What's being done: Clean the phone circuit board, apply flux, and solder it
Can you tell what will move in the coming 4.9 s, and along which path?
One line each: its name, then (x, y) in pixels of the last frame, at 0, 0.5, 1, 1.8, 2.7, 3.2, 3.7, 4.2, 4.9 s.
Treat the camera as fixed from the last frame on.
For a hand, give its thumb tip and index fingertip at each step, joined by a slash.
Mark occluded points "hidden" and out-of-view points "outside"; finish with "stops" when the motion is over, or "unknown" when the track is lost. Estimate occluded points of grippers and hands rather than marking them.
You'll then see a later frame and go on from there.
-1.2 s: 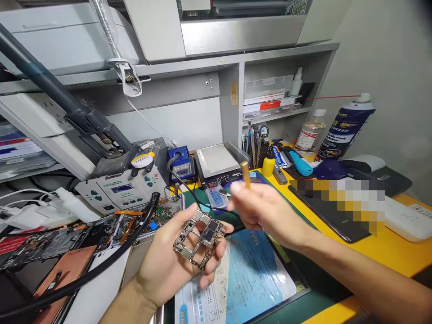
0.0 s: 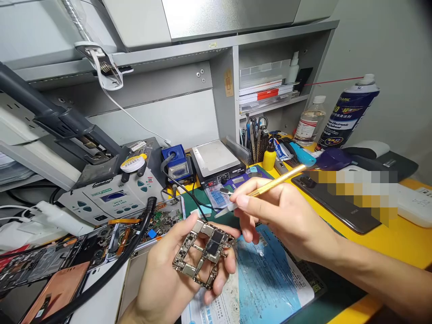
phone circuit board: (204, 255) (201, 251) (198, 249) (200, 250) (194, 248) (199, 250) (201, 251) stops
gold-handled small brush: (260, 191) (241, 253) (262, 280) (294, 245) (227, 212) stops
metal tweezers: hidden hidden hidden hidden hidden hidden (261, 128) (248, 174) (259, 176)
left hand: (203, 215)/(235, 234) (196, 214)/(228, 226) (196, 212)/(226, 223) (192, 211)/(229, 228) (195, 215)/(222, 223) (198, 217)/(226, 224) (197, 217)/(227, 224) (196, 215)/(227, 225) (195, 213)/(230, 227)
right hand: (233, 195)/(236, 206) (242, 263)/(233, 273) (240, 263)/(226, 262) (248, 216)/(244, 214) (247, 187)/(247, 190) (258, 133)/(262, 129) (257, 115)/(262, 114) (242, 164)/(248, 167) (240, 190)/(239, 182)

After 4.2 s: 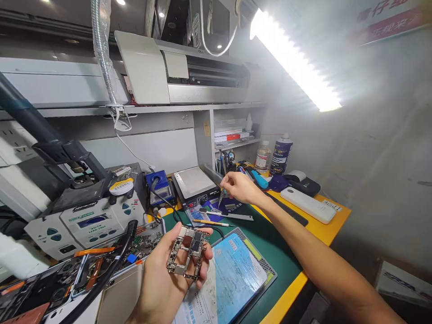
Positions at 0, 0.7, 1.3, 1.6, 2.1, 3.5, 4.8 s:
metal tweezers: (221, 193) (226, 191) (220, 199) (218, 202) (219, 202) (222, 201) (228, 190)
right hand: (217, 186)/(221, 188) (215, 200)/(214, 196) (210, 207)/(211, 206) (209, 209)/(210, 211) (209, 210)/(210, 211) (211, 210)/(213, 208) (214, 198)/(216, 199)

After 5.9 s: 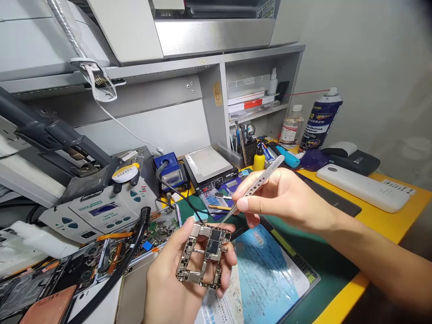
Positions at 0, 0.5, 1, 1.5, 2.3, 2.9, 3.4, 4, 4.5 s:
phone circuit board: (203, 256) (204, 257) (203, 259) (204, 261) (205, 266) (205, 250) (201, 243) (197, 246) (201, 243)
metal tweezers: (252, 189) (249, 191) (247, 190) (248, 192) (246, 194) (243, 188) (243, 186) (243, 197) (247, 199)
left hand: (196, 217)/(232, 231) (196, 217)/(233, 230) (195, 218)/(234, 230) (195, 219)/(236, 234) (198, 222)/(235, 239) (192, 217)/(222, 227) (202, 224)/(206, 223) (205, 225)/(206, 220) (210, 229)/(209, 220)
right hand: (235, 206)/(235, 202) (233, 210)/(234, 206) (233, 205)/(234, 202) (233, 207)/(232, 203) (232, 209)/(232, 206) (228, 201)/(231, 202) (231, 192)/(236, 198) (229, 196)/(244, 208) (231, 206)/(247, 211)

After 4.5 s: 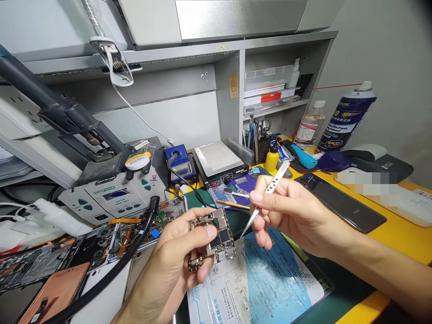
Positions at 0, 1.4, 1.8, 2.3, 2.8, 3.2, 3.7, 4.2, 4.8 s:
phone circuit board: (211, 238) (218, 231) (218, 231) (222, 232) (233, 264) (238, 270) (238, 268) (240, 273) (204, 236)
metal tweezers: hidden (241, 209) (245, 208) (248, 201) (252, 196) (244, 195) (247, 203) stops
yellow squeeze bottle: (272, 159) (272, 159) (272, 159) (272, 159) (272, 159) (272, 159) (272, 159) (273, 157) (265, 196)
left hand: (222, 224)/(219, 215) (224, 224)/(221, 214) (221, 221)/(215, 210) (227, 240)/(222, 205) (236, 273)/(234, 244) (240, 282)/(239, 251) (239, 284)/(238, 252) (243, 287)/(238, 257) (212, 241)/(201, 209)
right hand: (248, 203)/(264, 210) (222, 249)/(245, 237) (228, 238)/(254, 236) (233, 231)/(259, 230) (254, 190)/(260, 195) (253, 200)/(242, 199) (246, 191)/(239, 184) (269, 161)/(274, 158) (269, 206)/(258, 193)

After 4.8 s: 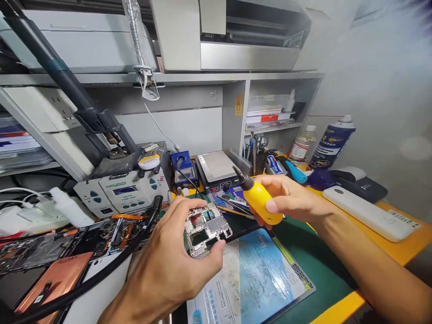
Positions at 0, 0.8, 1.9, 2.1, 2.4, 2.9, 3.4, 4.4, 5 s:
phone circuit board: (206, 229) (207, 231) (211, 235) (212, 235) (212, 235) (211, 235) (217, 237) (227, 251) (228, 259)
yellow squeeze bottle: (259, 199) (267, 202) (270, 202) (270, 202) (270, 201) (272, 200) (271, 159) (268, 169) (267, 171)
left hand: (212, 234)/(205, 207) (214, 240)/(207, 208) (218, 243)/(210, 210) (219, 244)/(211, 211) (218, 244)/(211, 210) (216, 243)/(209, 209) (225, 243)/(221, 208) (234, 253)/(230, 227) (230, 264)/(229, 241)
right hand: (262, 206)/(254, 197) (272, 206)/(261, 210) (274, 208)/(266, 208) (274, 207)/(266, 207) (275, 207)/(266, 207) (276, 204)/(265, 205) (265, 163)/(267, 160) (266, 170)/(271, 168) (252, 196)/(253, 197)

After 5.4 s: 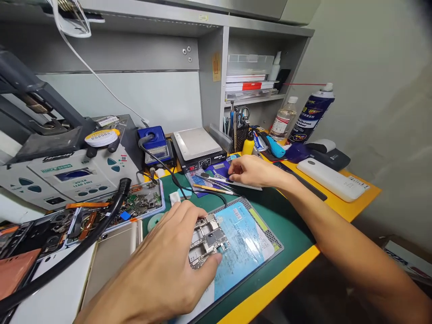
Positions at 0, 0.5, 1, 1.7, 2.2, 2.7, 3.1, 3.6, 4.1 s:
white and gray toothbrush: (236, 184) (236, 184) (251, 189) (243, 168) (247, 179) (240, 189) (235, 191) stops
right hand: (232, 180)/(231, 179) (234, 186)/(234, 184) (263, 185)/(254, 187) (261, 175)/(254, 173) (244, 164)/(246, 177) (233, 191)/(239, 195) (227, 198)/(241, 197) (229, 196)/(244, 197) (228, 202)/(243, 200)

